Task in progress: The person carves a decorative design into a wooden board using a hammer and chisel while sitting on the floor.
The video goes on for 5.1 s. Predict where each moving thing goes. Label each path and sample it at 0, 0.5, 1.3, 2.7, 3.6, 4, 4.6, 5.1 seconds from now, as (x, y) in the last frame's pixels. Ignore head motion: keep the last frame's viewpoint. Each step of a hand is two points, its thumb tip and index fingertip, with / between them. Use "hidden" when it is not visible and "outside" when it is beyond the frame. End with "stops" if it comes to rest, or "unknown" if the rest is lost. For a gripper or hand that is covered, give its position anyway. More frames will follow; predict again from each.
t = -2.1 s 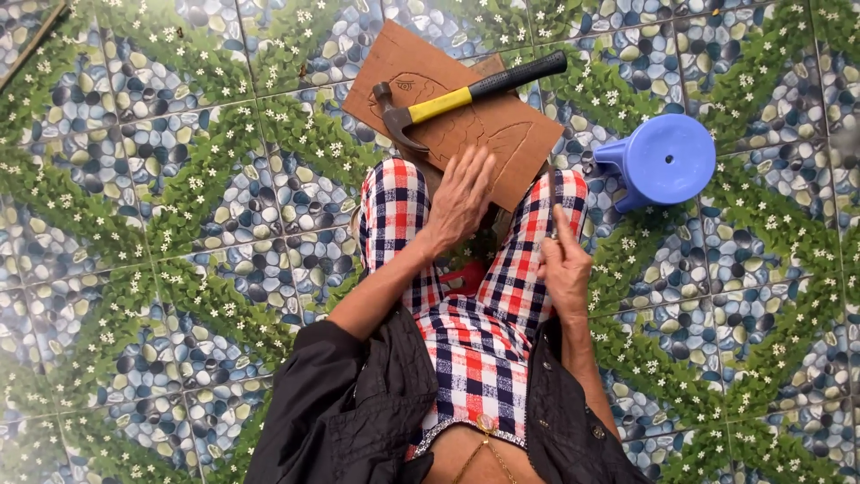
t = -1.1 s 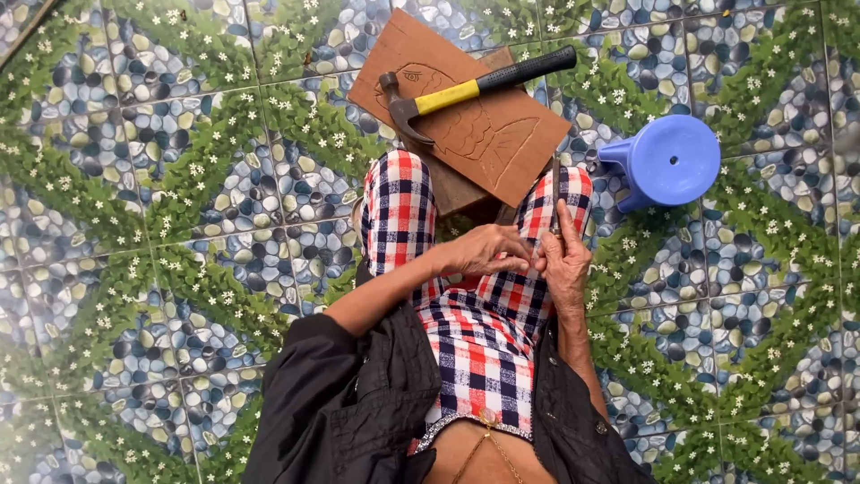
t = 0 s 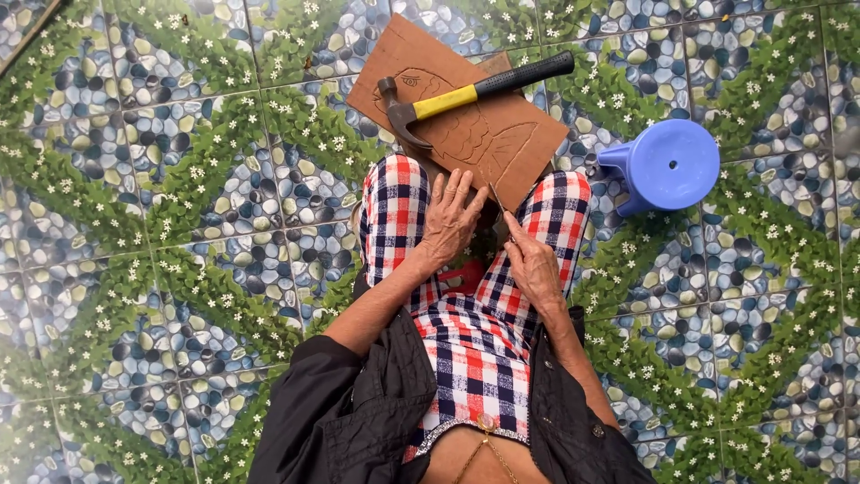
wooden-handled chisel: (511, 223) (507, 219) (502, 210) (510, 223) (504, 208) stops
right hand: (508, 244)/(503, 213) (508, 239)/(500, 209) (499, 229)/(494, 198) (510, 243)/(502, 212) (499, 225)/(493, 194) stops

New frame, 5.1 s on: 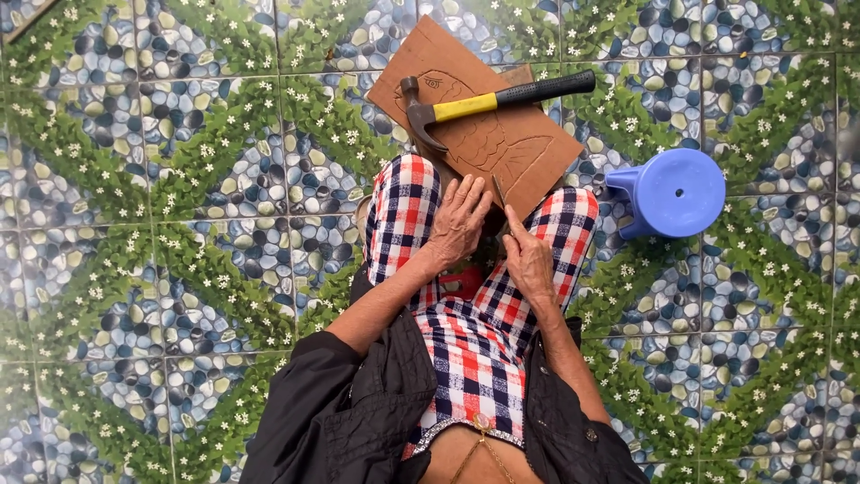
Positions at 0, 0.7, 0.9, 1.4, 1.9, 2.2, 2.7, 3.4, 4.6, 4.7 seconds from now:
wooden-handled chisel: (513, 218) (511, 216) (517, 226) (519, 231) (522, 231) (523, 232) (518, 223) (519, 221) (523, 229) (525, 225)
right hand: (506, 239)/(504, 206) (505, 234)/(505, 203) (513, 249)/(511, 217) (520, 253)/(514, 220) (523, 257)/(517, 224) (524, 256)/(518, 224) (519, 244)/(511, 211) (520, 248)/(513, 215) (527, 255)/(520, 224) (527, 250)/(517, 215)

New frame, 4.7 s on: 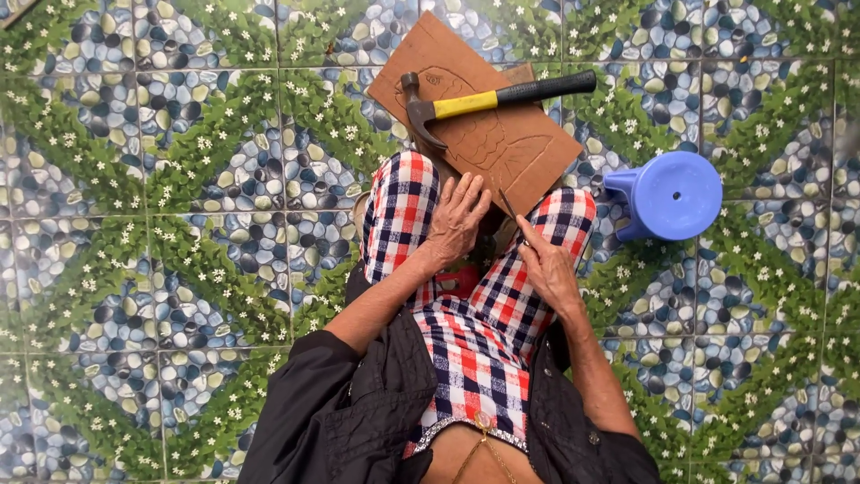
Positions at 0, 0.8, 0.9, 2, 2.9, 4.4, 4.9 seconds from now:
wooden-handled chisel: (523, 226) (516, 221) (521, 232) (545, 224) (537, 206) stops
left hand: (476, 217)/(489, 193) (475, 218)/(488, 195) (476, 217)/(489, 193) (489, 206)/(482, 185) stops
right hand: (524, 251)/(516, 215) (520, 250)/(514, 217) (523, 261)/(518, 229) (518, 196)/(517, 196) (503, 183)/(504, 179) (504, 177)/(505, 174) (501, 181)/(507, 182)

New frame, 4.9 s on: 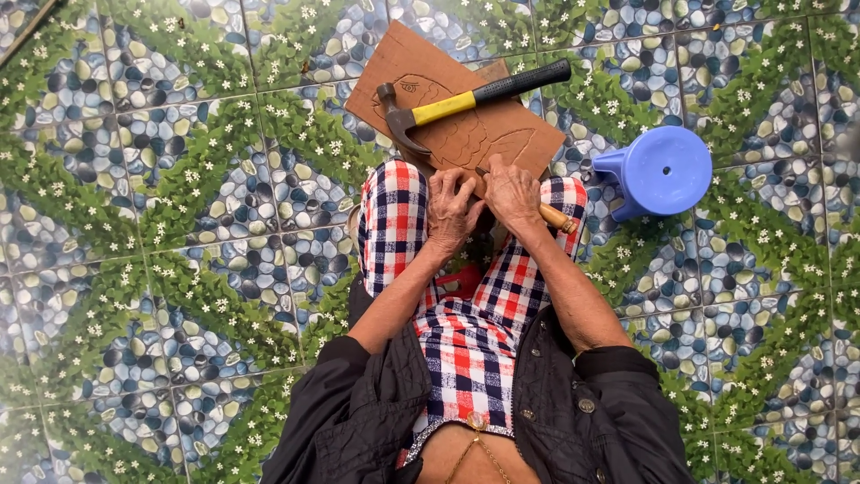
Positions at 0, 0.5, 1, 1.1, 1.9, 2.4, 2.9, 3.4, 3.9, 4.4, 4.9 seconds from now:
wooden-handled chisel: (524, 199) (522, 203) (521, 205) (524, 213) (525, 203) (526, 200) (521, 204) (521, 220) (535, 221) (535, 204) (530, 206)
right hand: (488, 177)/(495, 177) (482, 198)/(492, 181) (484, 194)/(489, 181) (485, 201)/(493, 193) (488, 178)/(494, 181) (489, 175)/(494, 183) (484, 197)/(491, 186) (484, 202)/(494, 196) (491, 179)/(506, 200) (496, 181)/(498, 177) (492, 184)/(495, 175)

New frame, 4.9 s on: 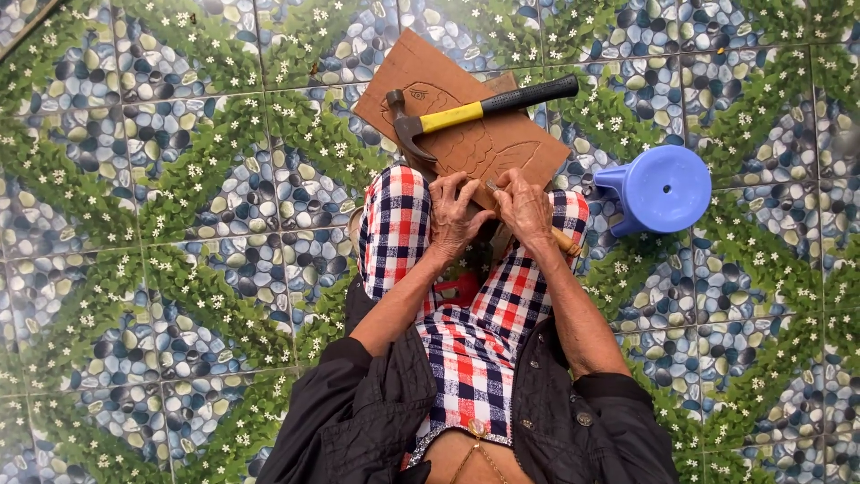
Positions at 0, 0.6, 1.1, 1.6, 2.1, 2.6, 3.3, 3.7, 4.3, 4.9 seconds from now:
wooden-handled chisel: (533, 218) (536, 214) (533, 208) (533, 207) (534, 205) (532, 207) (531, 208) (537, 217) (550, 223) (533, 206)
right hand: (496, 194)/(500, 186) (499, 191)/(505, 186) (493, 188)/(502, 184) (492, 188)/(501, 186) (493, 187)/(500, 185) (496, 183)/(502, 186) (492, 186)/(503, 188) (496, 196)/(504, 201) (505, 209)/(507, 214) (492, 187)/(496, 188)

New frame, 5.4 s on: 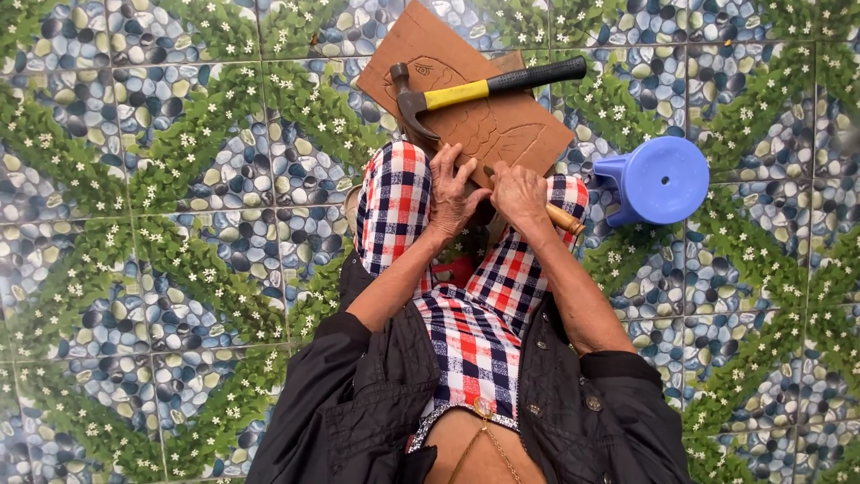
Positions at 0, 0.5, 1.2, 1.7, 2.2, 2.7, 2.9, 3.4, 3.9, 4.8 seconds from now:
wooden-handled chisel: (533, 199) (536, 207) (529, 195) (534, 196) (539, 217) (529, 198) (529, 197) (534, 196) (536, 215) (537, 222)
right hand: (494, 177)/(499, 180) (500, 184)/(506, 191) (493, 171)/(504, 171) (496, 174)/(502, 179) (501, 191)/(506, 197) (493, 173)/(499, 177) (495, 171)/(499, 172) (495, 172)/(501, 179) (504, 195)/(505, 195) (500, 194)/(505, 200)

